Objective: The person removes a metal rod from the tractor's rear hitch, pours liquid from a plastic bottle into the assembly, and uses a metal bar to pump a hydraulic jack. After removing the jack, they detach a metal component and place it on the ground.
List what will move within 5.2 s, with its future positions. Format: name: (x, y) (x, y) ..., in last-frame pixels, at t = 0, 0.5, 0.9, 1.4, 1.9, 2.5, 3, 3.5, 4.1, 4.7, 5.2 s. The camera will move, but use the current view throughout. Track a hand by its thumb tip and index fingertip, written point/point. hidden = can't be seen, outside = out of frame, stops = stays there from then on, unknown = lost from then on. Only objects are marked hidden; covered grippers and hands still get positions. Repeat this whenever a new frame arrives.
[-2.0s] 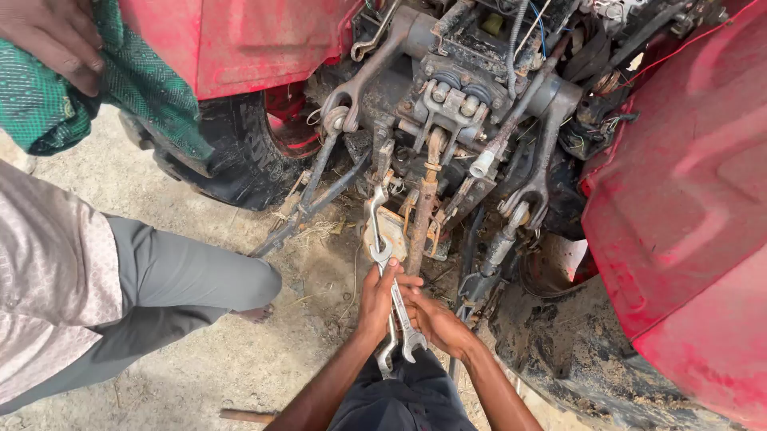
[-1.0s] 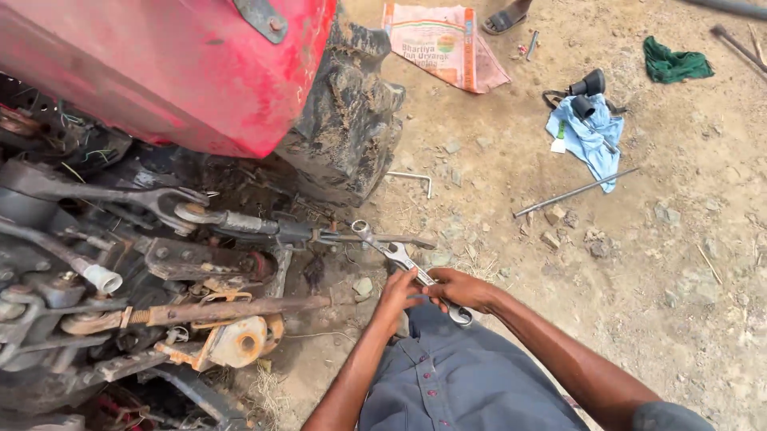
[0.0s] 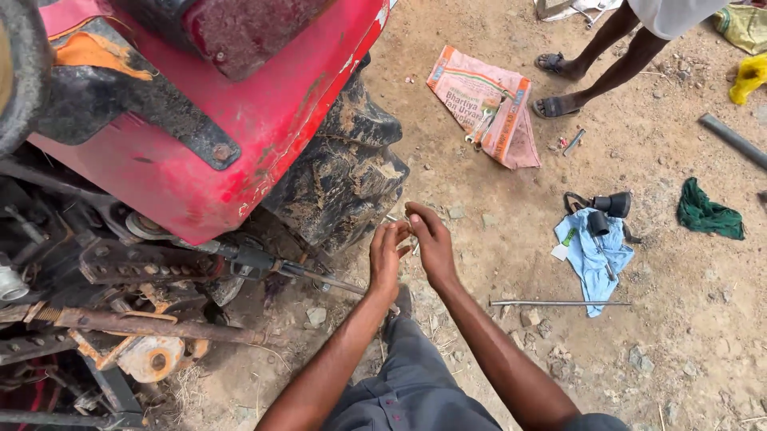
left hand: (393, 228)/(405, 227) (198, 264)/(239, 233) (11, 377)/(51, 356) (37, 312)/(56, 306) outside outside outside outside outside outside outside
right hand: (415, 219)/(411, 206) (160, 325)/(148, 288) (136, 301)/(143, 289) (55, 287)/(57, 282) outside outside/(2, 238) (5, 249)/(21, 237) outside outside outside outside

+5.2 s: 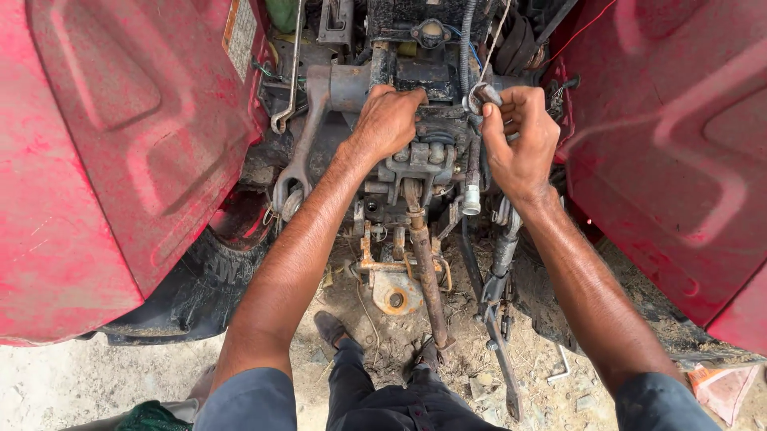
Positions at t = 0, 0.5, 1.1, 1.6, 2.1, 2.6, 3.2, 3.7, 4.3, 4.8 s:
metal dipstick with hex plug head: (482, 98) (494, 118) (458, 154) (445, 115) (437, 122) stops
right hand: (490, 103)/(504, 101) (500, 128)/(515, 125) (469, 164)/(479, 161) (450, 132)/(463, 118) (448, 224)/(451, 215) (419, 260)/(433, 247) (425, 269)/(434, 247) (418, 295)/(429, 279) (424, 298)/(425, 288) (433, 303)/(429, 294)

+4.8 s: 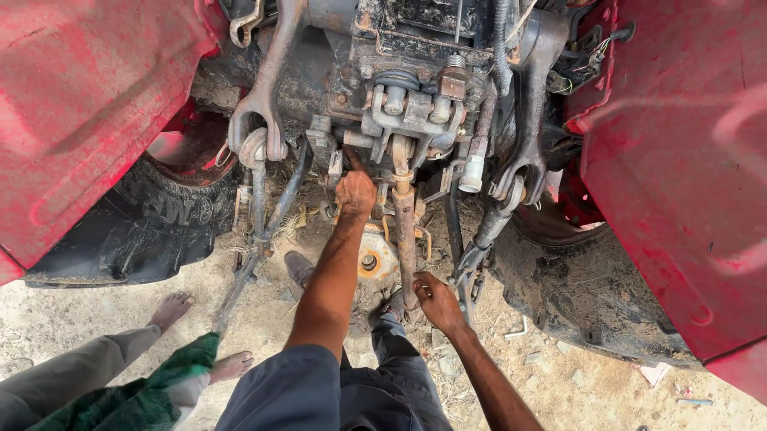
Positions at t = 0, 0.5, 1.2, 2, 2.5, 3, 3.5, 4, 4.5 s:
cut clear plastic bottle: hidden hidden hidden outside outside outside outside (333, 261) (380, 233)
left hand: (364, 177)/(339, 148) (384, 193)/(372, 174) (374, 211)/(374, 210) outside outside outside outside (253, 322)/(284, 303) (299, 225)/(321, 215)
right hand: (419, 288)/(416, 277) (412, 291)/(410, 281) (408, 313)/(407, 302) (240, 400)/(230, 384) outside unknown

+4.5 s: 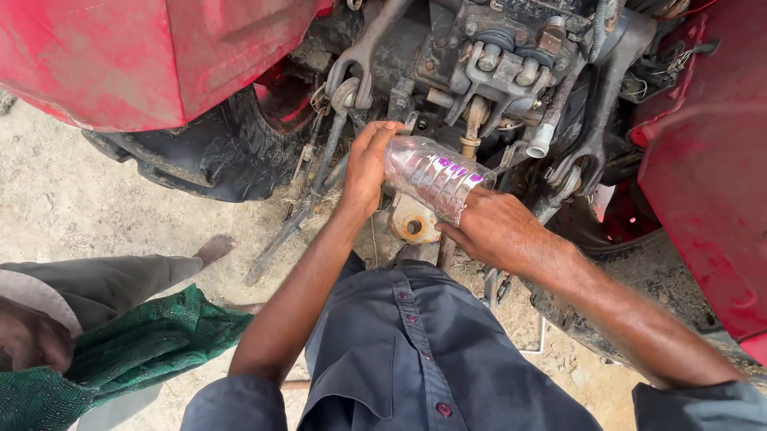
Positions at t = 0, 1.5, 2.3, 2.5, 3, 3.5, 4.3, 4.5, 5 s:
cut clear plastic bottle: (434, 175) (437, 179) (442, 146) (445, 148) (447, 129) (448, 123) (445, 128) (443, 127) (437, 132)
left hand: (388, 127)/(403, 128) (416, 140)/(430, 163) (435, 119)/(432, 133) (449, 119)/(439, 110) (449, 90)/(441, 99) (446, 77)/(438, 83) (443, 79)/(455, 76) (441, 75)/(453, 74) (437, 85)/(443, 84)
right hand: (443, 236)/(448, 212) (397, 180)/(402, 161) (456, 144)/(464, 141) (461, 136)/(465, 137) (456, 117)/(454, 125) (430, 132)/(453, 119) (426, 128)/(434, 124) (422, 126)/(430, 121) (423, 131)/(427, 126)

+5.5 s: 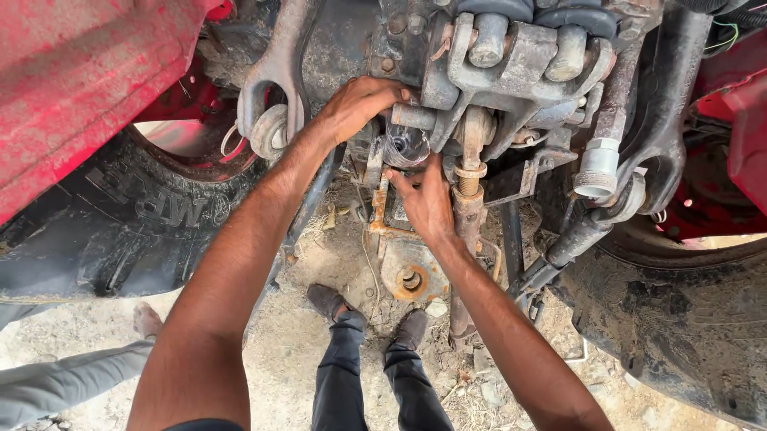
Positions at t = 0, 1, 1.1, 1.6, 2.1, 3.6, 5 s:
left hand: (403, 94)/(410, 97) (403, 86)/(407, 103) (401, 81)/(409, 99) (402, 86)/(405, 100) (395, 84)/(384, 112) (401, 91)/(399, 97) (350, 181)/(362, 172)
right hand: (390, 178)/(418, 154) (410, 161)/(410, 148) (409, 163)/(415, 139) (415, 187)/(439, 154) (398, 176)/(406, 162) (407, 177)/(426, 166) (388, 201)/(394, 179)

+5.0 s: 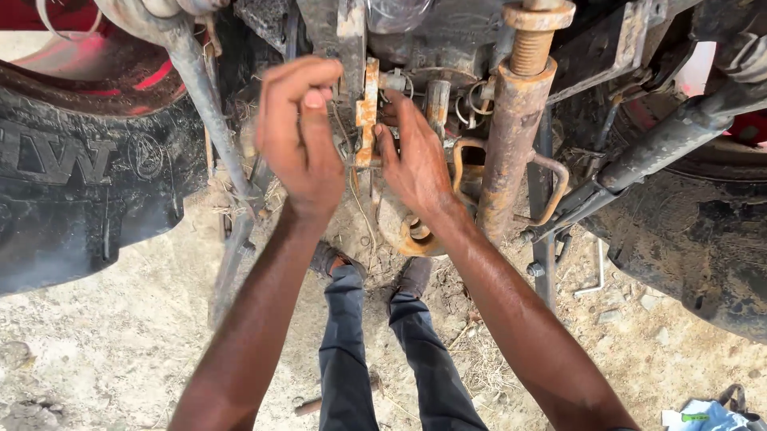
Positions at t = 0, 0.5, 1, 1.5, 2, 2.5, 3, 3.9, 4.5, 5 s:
cut clear plastic bottle: (397, 14) (397, 14) (397, 14) outside outside outside outside outside outside outside
left hand: (311, 85)/(331, 68) (386, 94)/(367, 38) (388, 105)/(374, 41) (409, 3)/outside outside outside outside (403, 4)/outside outside outside
right hand: (382, 129)/(388, 92) (379, 118)/(388, 95) (376, 130)/(393, 101) (447, 39)/outside outside (500, 145)/(536, 122) (469, 223)/(484, 210) (423, 56)/(421, 36) outside outside

